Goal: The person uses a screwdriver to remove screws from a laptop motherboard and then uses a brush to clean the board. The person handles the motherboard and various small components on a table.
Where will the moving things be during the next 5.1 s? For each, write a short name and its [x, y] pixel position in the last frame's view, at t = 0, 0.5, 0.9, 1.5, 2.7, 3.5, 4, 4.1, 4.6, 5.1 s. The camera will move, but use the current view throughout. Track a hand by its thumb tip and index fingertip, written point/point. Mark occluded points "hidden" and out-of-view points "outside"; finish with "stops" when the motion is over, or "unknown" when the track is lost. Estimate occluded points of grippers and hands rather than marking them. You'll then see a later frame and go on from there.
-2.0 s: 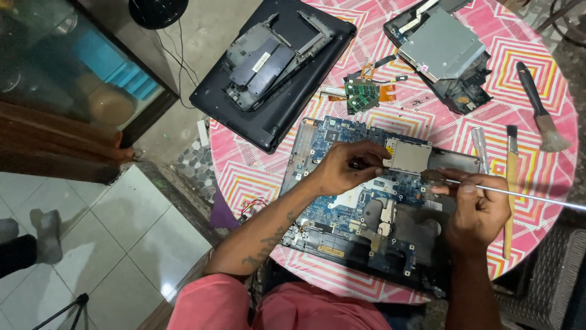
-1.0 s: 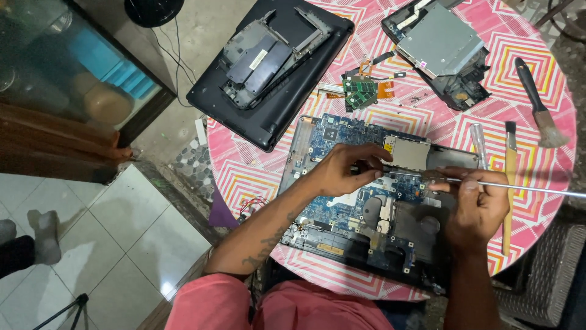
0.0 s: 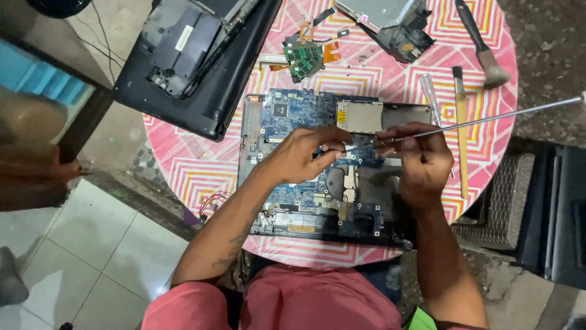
long screwdriver with blue and white handle: [504, 116] [480, 110] [444, 103] [435, 99] [384, 115] [389, 111] [387, 116] [379, 114] [379, 118] [450, 99]
left hand: [342, 151]/[354, 140] [314, 163]/[337, 128] [315, 161]/[337, 123] [316, 162]/[335, 120] [316, 163]/[335, 126] [334, 160]/[341, 139] [331, 155]/[339, 145] [329, 150]/[338, 148] [329, 147]/[339, 141] [311, 136]/[329, 134]
right hand: [409, 133]/[401, 132] [382, 138]/[376, 139] [355, 137]/[349, 139] [352, 135]/[345, 138] [333, 145]/[327, 143] [337, 142]/[335, 139] [337, 147]/[338, 143] [338, 142]/[335, 138] [333, 144]/[329, 144] [358, 132]/[349, 140]

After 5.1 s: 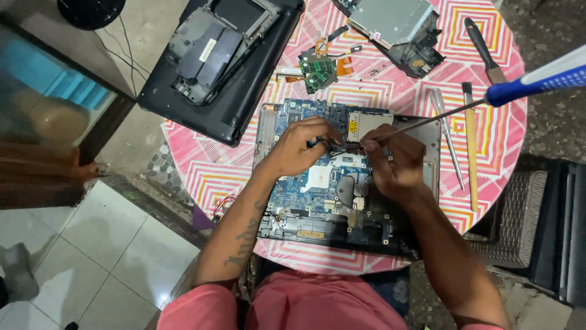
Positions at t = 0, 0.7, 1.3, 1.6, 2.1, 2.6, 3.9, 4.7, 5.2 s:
long screwdriver with blue and white handle: [461, 109] [434, 104] [433, 103] [436, 101] [419, 116] [411, 112] [475, 120] [541, 123] [542, 122]
left hand: [325, 143]/[342, 141] [324, 145]/[338, 143] [323, 145]/[336, 144] [325, 145]/[337, 144] [327, 152]/[342, 144] [340, 166]/[345, 159] [334, 158]/[331, 154] [347, 92]/[343, 95] [344, 82]/[355, 89]
right hand: [371, 138]/[362, 146] [364, 139]/[356, 146] [367, 135]/[357, 144] [368, 136]/[357, 146] [357, 144]/[352, 148] [357, 148]/[345, 146] [376, 143]/[363, 139] [448, 121]/[423, 122] [441, 119]/[420, 122]

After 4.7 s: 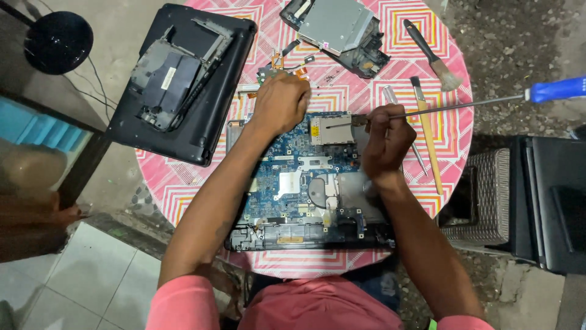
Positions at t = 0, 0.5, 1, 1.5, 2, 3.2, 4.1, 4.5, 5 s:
long screwdriver with blue and white handle: [467, 105] [467, 104] [443, 113] [434, 111] [415, 116] [412, 109] [416, 110] [420, 110] [421, 107]
left hand: [305, 100]/[302, 103] [302, 91]/[313, 96] [297, 126]/[302, 123] [305, 139]/[303, 133] [301, 139]/[305, 135] [300, 141]/[303, 131] [302, 144]/[304, 131] [299, 143]/[305, 140] [300, 144]/[305, 141]
right hand: [389, 114]/[371, 118] [383, 112]/[369, 118] [376, 120]/[359, 127] [360, 125]/[347, 130] [362, 121]/[355, 128] stops

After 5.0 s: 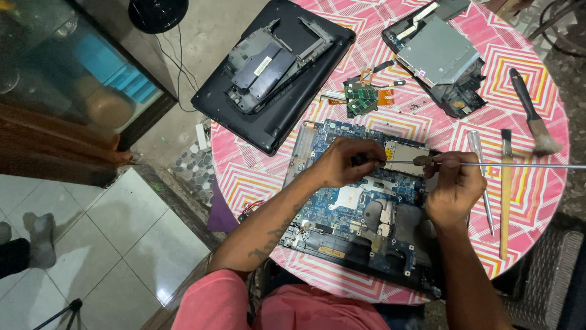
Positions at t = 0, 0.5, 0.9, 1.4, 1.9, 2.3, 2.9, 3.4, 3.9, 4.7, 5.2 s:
long screwdriver with blue and white handle: [531, 166] [543, 160] [517, 150] [488, 152] [466, 148] [426, 139] [431, 138] [437, 149] [425, 144] stops
left hand: [377, 162]/[383, 162] [379, 167]/[389, 164] [361, 150]/[378, 149] [362, 152]/[376, 151] [378, 146]/[388, 144] [404, 166]/[413, 160] [409, 165]/[422, 155] [407, 167]/[415, 163] [404, 166]/[416, 166] [404, 164]/[409, 165] [395, 165]/[404, 170]
right hand: [453, 157]/[439, 163] [446, 158]/[428, 160] [422, 168]/[406, 176] [405, 170]/[392, 177] [390, 169]/[384, 175] [384, 168]/[391, 180] [386, 169]/[383, 171] [385, 169]/[384, 169] [393, 166]/[382, 169] [441, 168]/[432, 148] [524, 111]/[542, 68]

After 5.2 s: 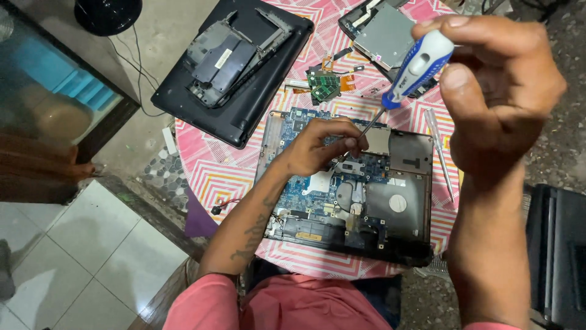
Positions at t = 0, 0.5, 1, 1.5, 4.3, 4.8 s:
long screwdriver with blue and white handle: [378, 116] [377, 119] [416, 153] [471, 261] hidden hidden
left hand: [355, 142]/[364, 147] [355, 142]/[363, 146] [274, 124]/[283, 117] [258, 180]/[264, 175] [289, 190]/[279, 178] [286, 188]/[272, 163]
right hand: [450, 69]/[462, 29] [413, 79]/[441, 31] [375, 132]/[369, 125] [455, 228]/[441, 211] unknown

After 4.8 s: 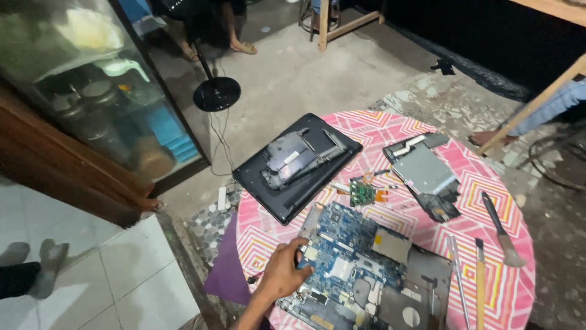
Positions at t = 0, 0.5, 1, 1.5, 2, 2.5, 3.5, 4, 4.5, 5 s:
long screwdriver with blue and white handle: hidden [436, 326] outside outside outside outside [396, 304] [415, 310] outside outside
blue laptop motherboard: [353, 258] [354, 255] [341, 228] [364, 173] [397, 234] [371, 242] [371, 237] [371, 238] [360, 255] [347, 258]
left hand: [315, 271]/[309, 246] [318, 261]/[309, 254] [300, 233]/[298, 234] [317, 187]/[321, 174] [354, 225]/[377, 231] [333, 245]/[346, 247] [328, 247]/[323, 256] [327, 247]/[323, 255] [324, 280]/[328, 282] [316, 304]/[325, 290]

